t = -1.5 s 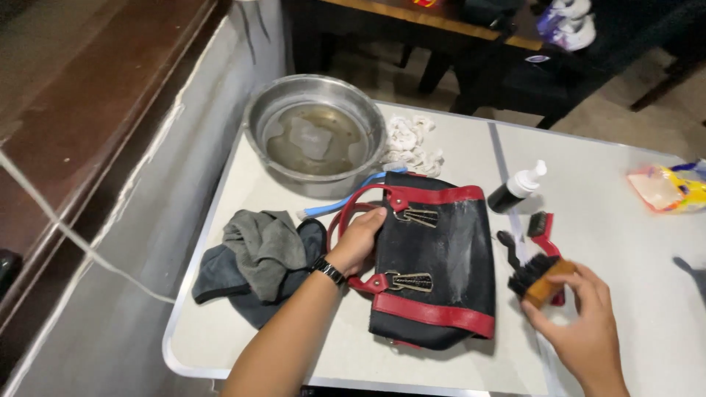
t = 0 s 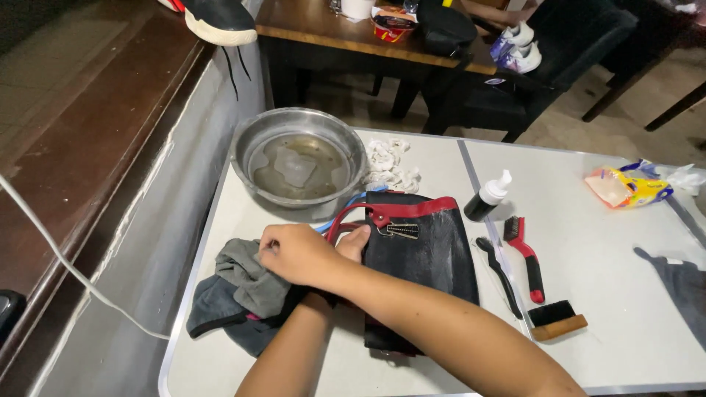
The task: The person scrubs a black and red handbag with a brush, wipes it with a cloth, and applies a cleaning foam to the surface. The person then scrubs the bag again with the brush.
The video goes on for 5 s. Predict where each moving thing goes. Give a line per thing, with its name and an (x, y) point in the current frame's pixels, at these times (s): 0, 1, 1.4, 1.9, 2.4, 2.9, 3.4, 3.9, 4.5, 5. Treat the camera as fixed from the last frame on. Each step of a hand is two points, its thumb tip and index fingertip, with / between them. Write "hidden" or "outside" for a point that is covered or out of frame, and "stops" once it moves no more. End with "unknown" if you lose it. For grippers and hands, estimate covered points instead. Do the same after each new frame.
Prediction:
black and red handbag: (419, 259) (412, 276) (403, 292) (406, 285) (417, 283) (416, 292) (414, 285) (395, 263) (398, 248) (391, 261)
gray cloth: (252, 276) (531, 246) (440, 253) (444, 246) (430, 227) (421, 231) (436, 236) (440, 297) (420, 298) (428, 290)
left hand: (372, 225)/(372, 224) (368, 227)/(380, 229) (374, 229)/(383, 227) (375, 230)/(385, 226) (380, 227)/(388, 220) (377, 228)/(383, 223) (379, 228)/(386, 221) (374, 229)/(386, 229) (370, 231)/(380, 228) (367, 229)/(376, 231)
right hand: (263, 254)/(261, 251) (559, 259)/(548, 228) (399, 308)/(389, 263) (430, 290)/(426, 252) (404, 258)/(413, 219) (399, 241)/(394, 227) (438, 257)/(435, 232) (451, 338)/(428, 324) (390, 360)/(373, 332) (436, 343)/(419, 320)

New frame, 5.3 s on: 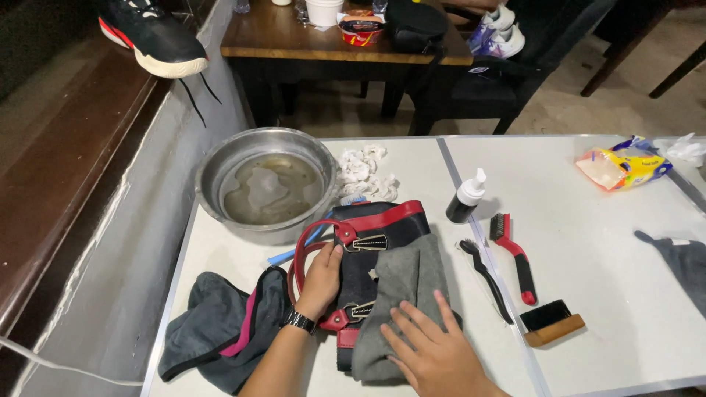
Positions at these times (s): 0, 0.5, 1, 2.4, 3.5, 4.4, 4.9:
black and red handbag: (367, 276) (378, 247) (370, 259) (366, 274) (364, 221) (371, 252) (379, 307)
gray cloth: (406, 300) (403, 318) (409, 316) (409, 312) (392, 297) (417, 288) (413, 274)
left hand: (339, 247)/(345, 247) (338, 247)/(344, 246) (340, 249)/(345, 247) (342, 249)/(347, 248) (340, 245)/(354, 247) (363, 257)/(341, 216) (352, 258)/(340, 225)
right hand: (393, 361)/(384, 332) (352, 378)/(347, 348) (392, 376)/(384, 348) (404, 350)/(395, 341) (368, 321)/(356, 274) (403, 284)/(410, 243) (401, 251)/(397, 243)

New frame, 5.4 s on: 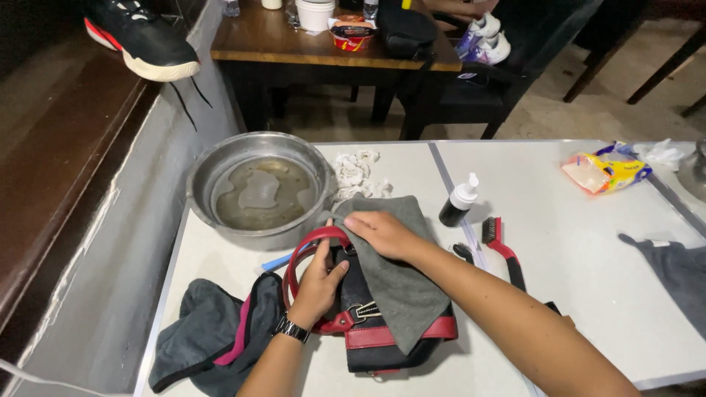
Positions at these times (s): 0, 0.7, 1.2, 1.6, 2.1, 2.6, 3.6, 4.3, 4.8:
black and red handbag: (370, 303) (368, 302) (366, 304) (364, 305) (375, 300) (377, 249) (360, 252) (369, 248) (365, 248)
gray cloth: (395, 268) (396, 271) (396, 275) (400, 281) (419, 297) (409, 301) (399, 307) (405, 304) (403, 300)
left hand: (347, 260)/(334, 223) (350, 259)/(339, 225) (354, 264)/(335, 222) (350, 269)/(334, 234) (354, 269)/(328, 229) (341, 302)/(333, 299) (372, 390)/(347, 340) (381, 384)/(342, 351) (374, 381)/(341, 344)
right hand: (345, 221)/(341, 229) (347, 247)/(337, 230) (348, 252)/(342, 236) (364, 254)/(353, 235) (420, 284)/(410, 284) (395, 314)/(377, 300) (346, 322)/(349, 321) (349, 322)/(370, 317) (344, 330)/(364, 321)

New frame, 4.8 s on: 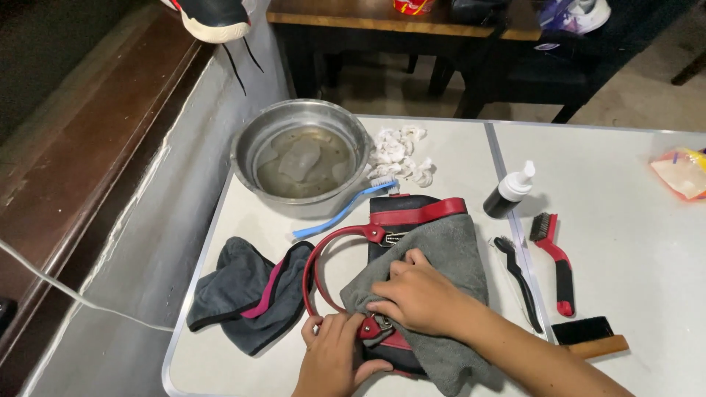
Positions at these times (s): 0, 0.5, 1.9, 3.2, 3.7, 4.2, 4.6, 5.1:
black and red handbag: (399, 229) (402, 228) (409, 221) (426, 255) (420, 259) (424, 281) (429, 286) (449, 292)
gray cloth: (432, 289) (431, 290) (434, 277) (276, 212) (270, 237) (276, 245) stops
left hand: (392, 363)/(363, 320) (394, 364)/(366, 311) (386, 351)/(370, 318) (386, 353)/(375, 315) (383, 355)/(372, 317) (387, 347)/(375, 304) (417, 287)/(395, 261) (409, 280)/(407, 270)
right hand: (367, 308)/(388, 303) (381, 279)/(401, 285) (420, 308)/(404, 275) (298, 232)/(264, 233) (272, 243)/(270, 239) (505, 278)/(495, 270) (487, 342)/(475, 308) (460, 387)/(456, 318)

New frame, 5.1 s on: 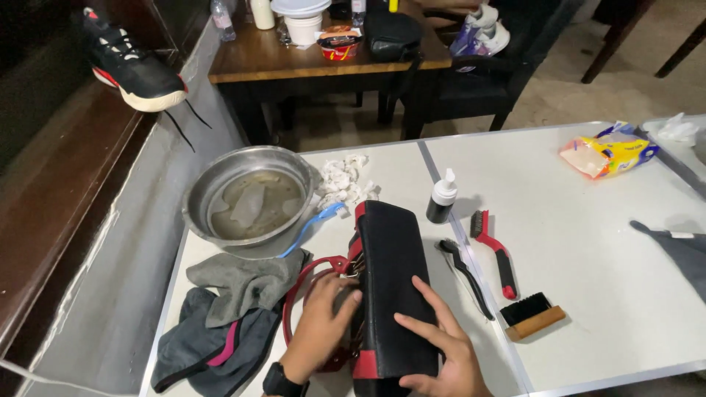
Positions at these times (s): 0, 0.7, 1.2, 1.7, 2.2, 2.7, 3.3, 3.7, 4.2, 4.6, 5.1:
black and red handbag: (389, 292) (367, 298) (370, 274) (370, 257) (379, 265) (378, 268) (377, 266) (375, 263) (355, 262) (352, 259) (351, 251)
foam pump bottle: (442, 197) (442, 197) (442, 197) (442, 197) (442, 197) (442, 197) (442, 197) (455, 191) (405, 240) (391, 241) (385, 245)
left hand: (357, 290)/(358, 282) (323, 277)/(325, 232) (309, 275)/(295, 264) (316, 283)/(299, 270) (315, 287)/(298, 298) (321, 297)/(311, 297) (322, 297)/(313, 293) (319, 291)/(313, 294) stops
right hand: (399, 372)/(394, 313) (425, 322)/(409, 309) (471, 238)/(435, 236) (458, 221)/(440, 228) (449, 223)/(435, 225) (455, 223)/(441, 225) (451, 205)/(484, 186) (435, 196)/(467, 177) (391, 267)/(415, 188) (375, 268)/(368, 204) (370, 263)/(360, 210)

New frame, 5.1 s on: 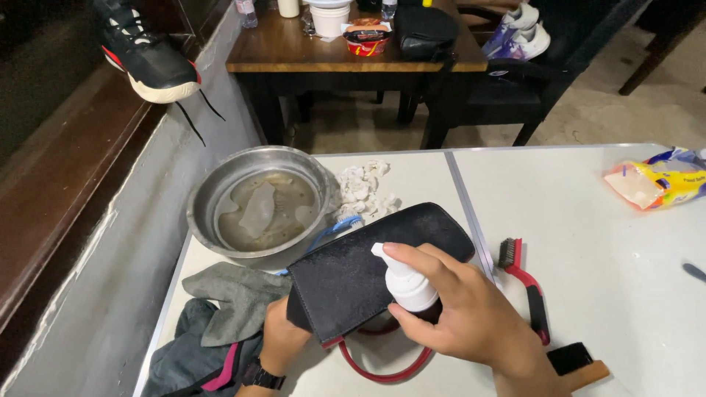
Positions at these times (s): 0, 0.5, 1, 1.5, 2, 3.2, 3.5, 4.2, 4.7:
black and red handbag: (366, 273) (362, 271) (368, 267) (380, 264) (376, 272) (376, 274) (382, 282) (388, 273) (396, 278)
foam pump bottle: (411, 287) (404, 284) (393, 297) (395, 304) (434, 272) (480, 248) (475, 246) (368, 333) (371, 331)
left hand: (330, 315)/(320, 320) (326, 317)/(317, 319) (321, 307)/(309, 317) (320, 308)/(300, 327) (321, 308)/(300, 325) (321, 311)/(301, 327) (319, 313)/(295, 331) (322, 314)/(298, 330) (324, 316)/(303, 333)
right hand: (392, 309)/(387, 248) (383, 309)/(376, 245) (379, 311)/(362, 268) (381, 316)/(365, 275) (416, 294)/(411, 225) (458, 257)/(462, 203) (457, 257)/(460, 213) (349, 347)/(339, 301) (354, 350)/(346, 300)

